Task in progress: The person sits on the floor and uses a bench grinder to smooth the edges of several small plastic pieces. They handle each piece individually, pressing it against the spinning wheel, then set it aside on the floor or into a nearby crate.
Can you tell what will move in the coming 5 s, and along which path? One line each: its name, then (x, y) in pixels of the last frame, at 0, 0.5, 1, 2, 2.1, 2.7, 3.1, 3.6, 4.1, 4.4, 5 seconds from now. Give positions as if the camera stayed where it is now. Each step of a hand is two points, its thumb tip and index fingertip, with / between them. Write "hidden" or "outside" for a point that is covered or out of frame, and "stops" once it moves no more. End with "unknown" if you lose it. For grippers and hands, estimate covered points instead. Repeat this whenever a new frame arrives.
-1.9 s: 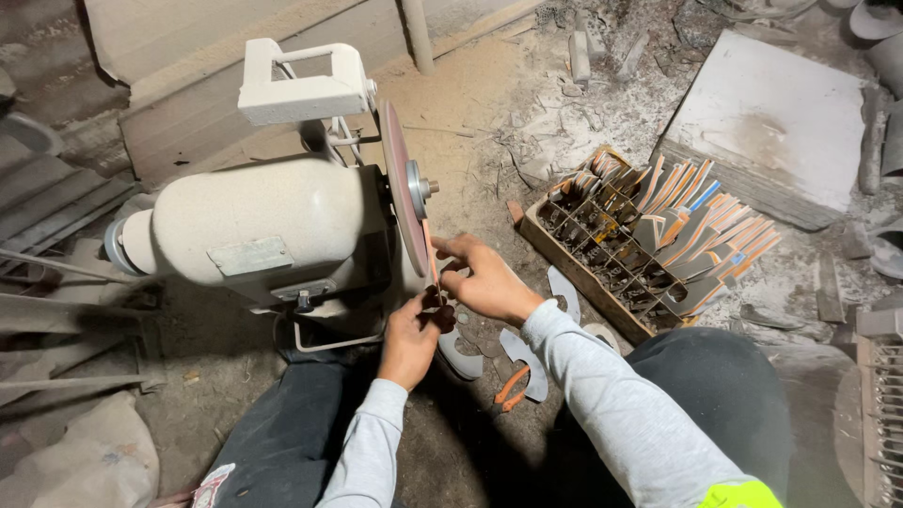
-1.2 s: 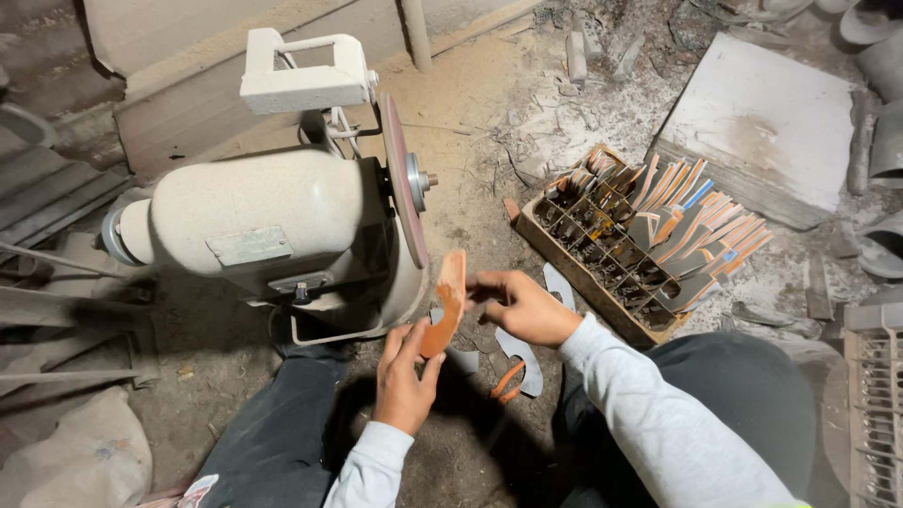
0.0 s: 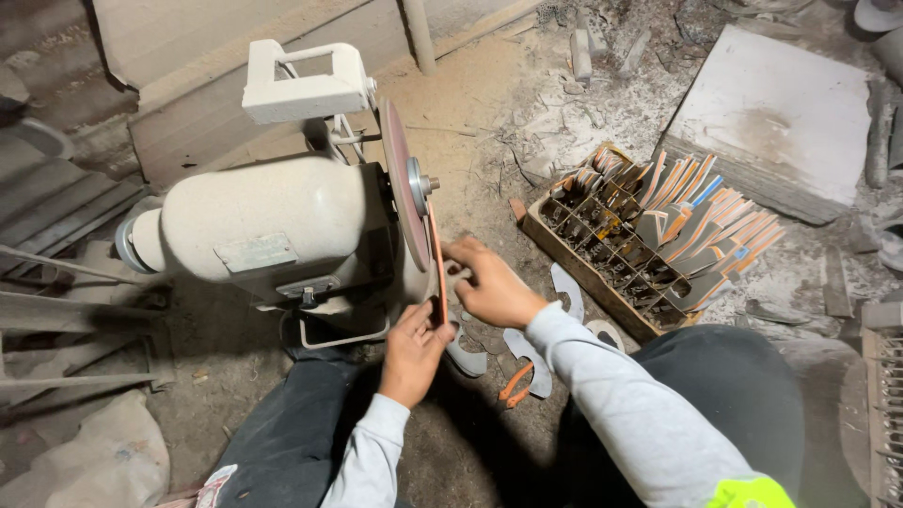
orange curved plastic piece: (437, 264) (432, 264) (460, 281) (470, 320) (471, 312) (436, 272) (444, 299) (439, 282) (446, 313) (436, 278) (445, 297)
left hand: (453, 326)/(445, 299) (445, 315)/(447, 295) (463, 348)/(445, 310) (513, 383)/(490, 368) (489, 364)/(453, 340) (447, 301)/(453, 282) (457, 334)/(462, 312) (451, 310)/(457, 291) (455, 358)/(433, 320) (451, 320)/(454, 295) (456, 346)/(432, 307)
right hand: (464, 281)/(439, 246) (455, 280)/(426, 235) (475, 304)/(453, 277) (500, 356)/(481, 323) (502, 324)/(491, 304) (454, 275)/(428, 236) (462, 302)/(439, 264) (455, 279)/(432, 250) (486, 319)/(460, 301) (455, 277)/(435, 254) (478, 305)/(453, 285)

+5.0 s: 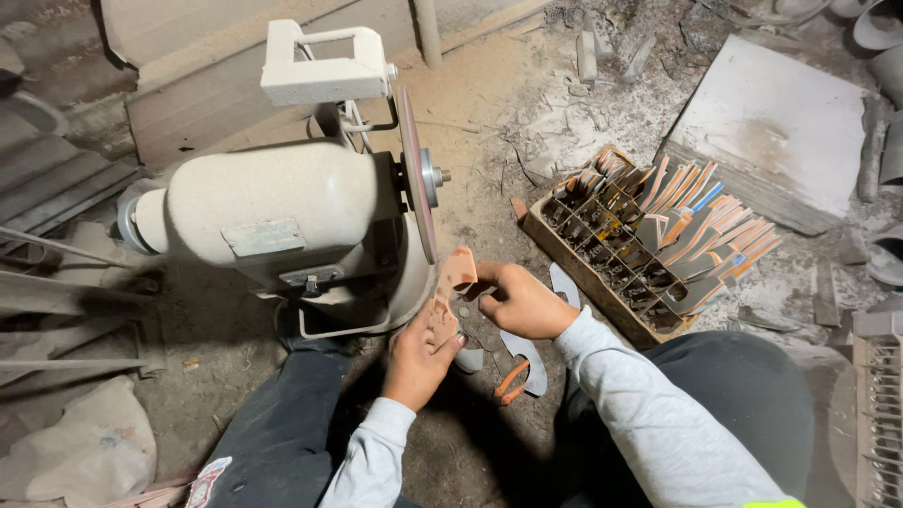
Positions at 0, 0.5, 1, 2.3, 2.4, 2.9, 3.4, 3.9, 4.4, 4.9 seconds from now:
orange curved plastic piece: (450, 294) (444, 284) (444, 288) (446, 254) (441, 248) (445, 281) (502, 307) (533, 351) (537, 354) (545, 361)
gray curved plastic piece: (468, 360) (468, 360) (468, 360) (468, 360) (468, 360) (468, 360) (468, 360) (468, 360) (428, 294) hidden
left hand: (458, 342)/(435, 304) (453, 319)/(461, 295) (455, 327)/(453, 292) (459, 306)/(458, 278) (452, 296)/(452, 276) (456, 350)/(453, 339) (467, 383)/(442, 339) (460, 380)/(441, 343) (452, 372)/(431, 335) (492, 375)/(500, 353)
right hand: (485, 302)/(460, 282) (460, 286)/(445, 258) (467, 288)/(449, 267) (462, 266)/(445, 230) (461, 260)/(439, 220) (482, 317)/(448, 272) (514, 296)/(515, 283) (493, 363)/(492, 339) (481, 309)/(480, 305) (510, 280)/(497, 267)

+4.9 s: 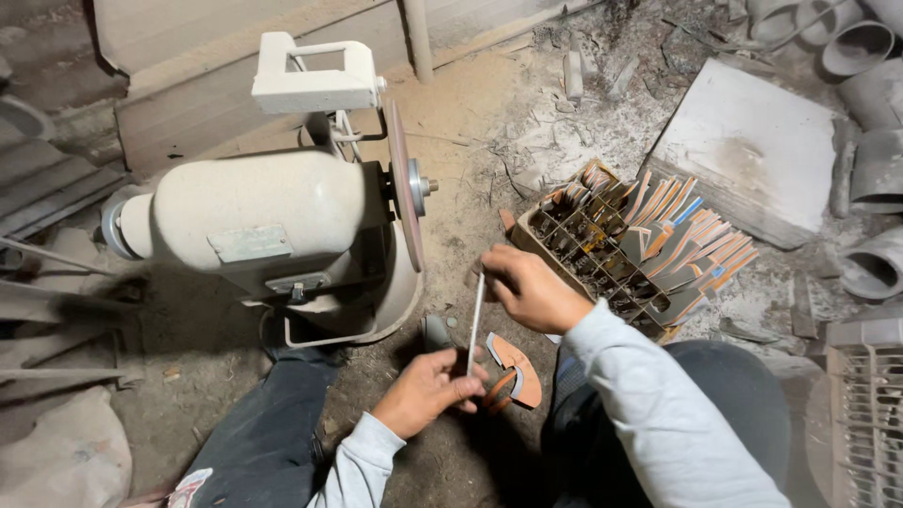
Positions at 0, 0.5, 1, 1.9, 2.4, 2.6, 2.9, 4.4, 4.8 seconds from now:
gray curved plastic piece: (476, 325) (434, 250) (443, 296) (453, 300) (433, 242) (436, 242) (445, 294) (476, 304) (461, 277)
left hand: (474, 381)/(483, 359) (439, 294)/(446, 300) (440, 352)/(419, 314) (441, 359)/(423, 315) (438, 291)/(445, 290) (438, 289)/(447, 292) (461, 359)/(462, 341) (482, 362)/(445, 337) (474, 338)/(442, 299)
right hand: (492, 287)/(480, 274) (445, 257)/(426, 219) (477, 311)/(453, 284) (474, 335)/(454, 301) (450, 263)/(427, 217) (448, 263)/(427, 218) (467, 321)/(437, 274) (496, 315)/(490, 297) (470, 261)/(473, 252)

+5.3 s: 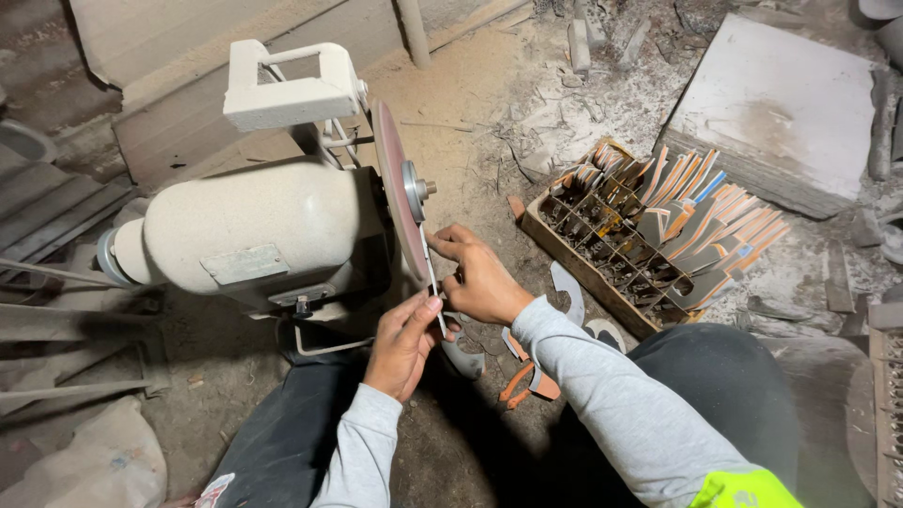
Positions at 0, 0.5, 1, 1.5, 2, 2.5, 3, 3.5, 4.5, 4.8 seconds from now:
gray curved plastic piece: (432, 279) (445, 303) (442, 315) (435, 290) (438, 309) (460, 303) (428, 264) (431, 277) (435, 291) (471, 315)
left hand: (433, 301)/(451, 294) (462, 347)/(455, 313) (456, 361)/(464, 338) (437, 317)/(453, 308) (457, 354)/(462, 329) (471, 359)/(415, 313) (441, 306)/(454, 300) (447, 320)/(457, 303) (456, 343)/(461, 329) (439, 362)/(426, 327)
right hand: (451, 279)/(428, 237) (472, 312)/(447, 275) (467, 323)/(440, 282) (458, 296)/(430, 258) (470, 318)/(437, 286) (492, 319)/(497, 304) (454, 284)/(428, 239) (456, 293)/(429, 248) (456, 293)/(428, 249) (517, 306)/(493, 279)

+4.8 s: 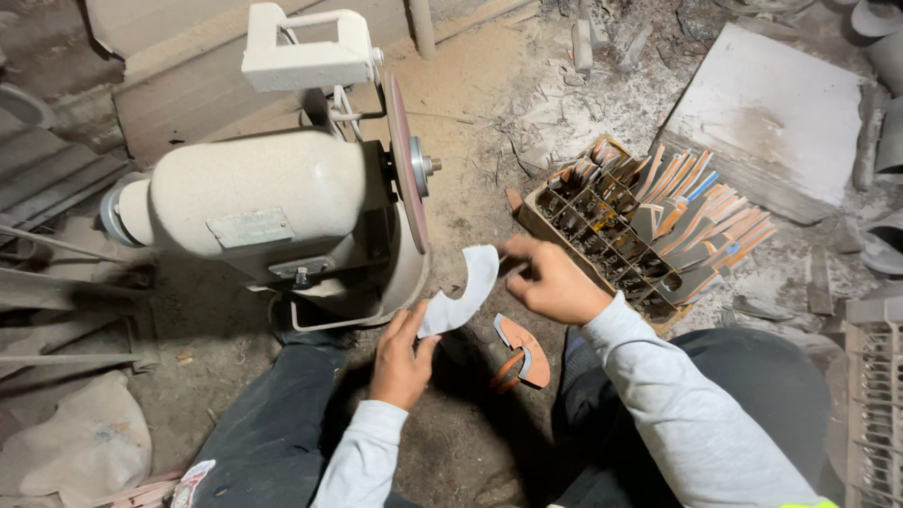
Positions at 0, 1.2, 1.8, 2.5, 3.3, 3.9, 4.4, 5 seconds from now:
orange curved plastic piece: (526, 349) hidden (442, 335) (466, 336) (703, 253) (692, 238) hidden hidden
gray curved plastic piece: (467, 292) (510, 332) (441, 333) (465, 335) (696, 257) (683, 241) hidden hidden
pale blue-gray curved plastic piece: hidden hidden (436, 338) (459, 340) (708, 257) (696, 243) hidden hidden
off-white and gray curved plastic piece: (458, 343) (458, 343) (458, 343) (458, 343) (458, 343) (460, 298) (553, 279) (439, 218)
left hand: (434, 338)/(422, 304) (455, 358)/(440, 331) (419, 325)/(423, 316) (458, 329)/(452, 308) (449, 343)/(431, 342) (447, 334)/(436, 338) (498, 330)/(492, 317) (447, 290)/(445, 275)
right hand: (513, 283)/(491, 257) (512, 350)/(532, 335) (453, 358)/(454, 327) (469, 366)/(478, 330) (687, 273)/(702, 264) (677, 245)/(715, 248) (512, 294)/(528, 275) (453, 247)/(430, 218)

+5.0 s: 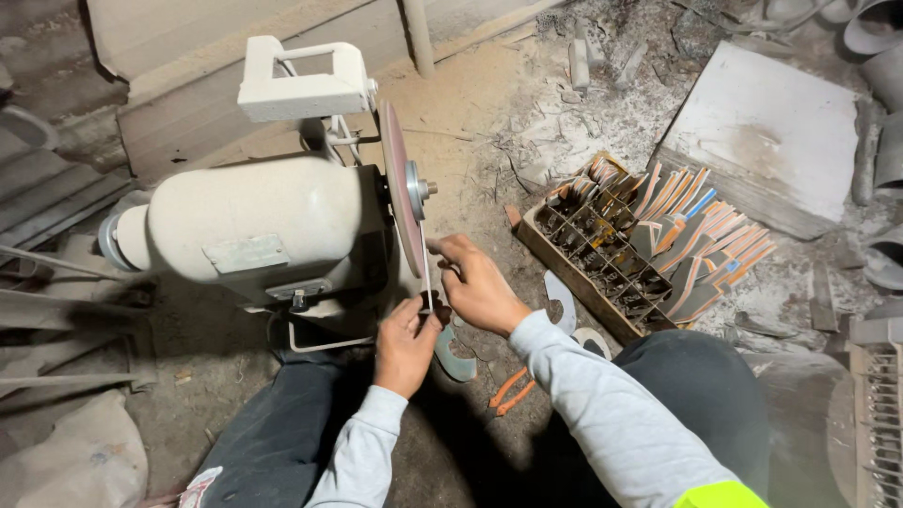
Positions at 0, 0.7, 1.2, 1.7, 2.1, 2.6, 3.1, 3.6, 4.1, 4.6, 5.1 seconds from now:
off-white and gray curved plastic piece: (426, 272) (447, 332) (410, 344) (268, 382) (244, 395) (265, 415) (268, 410) (266, 424) (270, 415) (294, 409) (432, 363)
orange-handled pliers: (508, 394) (508, 394) (508, 394) (484, 404) (456, 401) (423, 450) (422, 445) (435, 450) (428, 440) (441, 434) (466, 412)
left hand: (444, 314)/(443, 299) (453, 387)/(436, 350) (392, 367)/(398, 347) (271, 356)/(279, 343) (258, 351)/(267, 326) (262, 348)/(279, 319) (273, 343)/(292, 315) (301, 360)/(316, 324) (266, 352)/(283, 322) (289, 353)/(305, 343) (420, 365)/(400, 349)
right hand: (450, 271)/(427, 242) (475, 337)/(460, 318) (446, 329)/(436, 323) (498, 390)/(490, 373) (476, 418)/(474, 386) (429, 486)/(440, 484) (426, 476)/(441, 468) (444, 478)/(451, 470) (432, 473)/(444, 459) (454, 464)/(467, 455) (459, 360)/(460, 350)

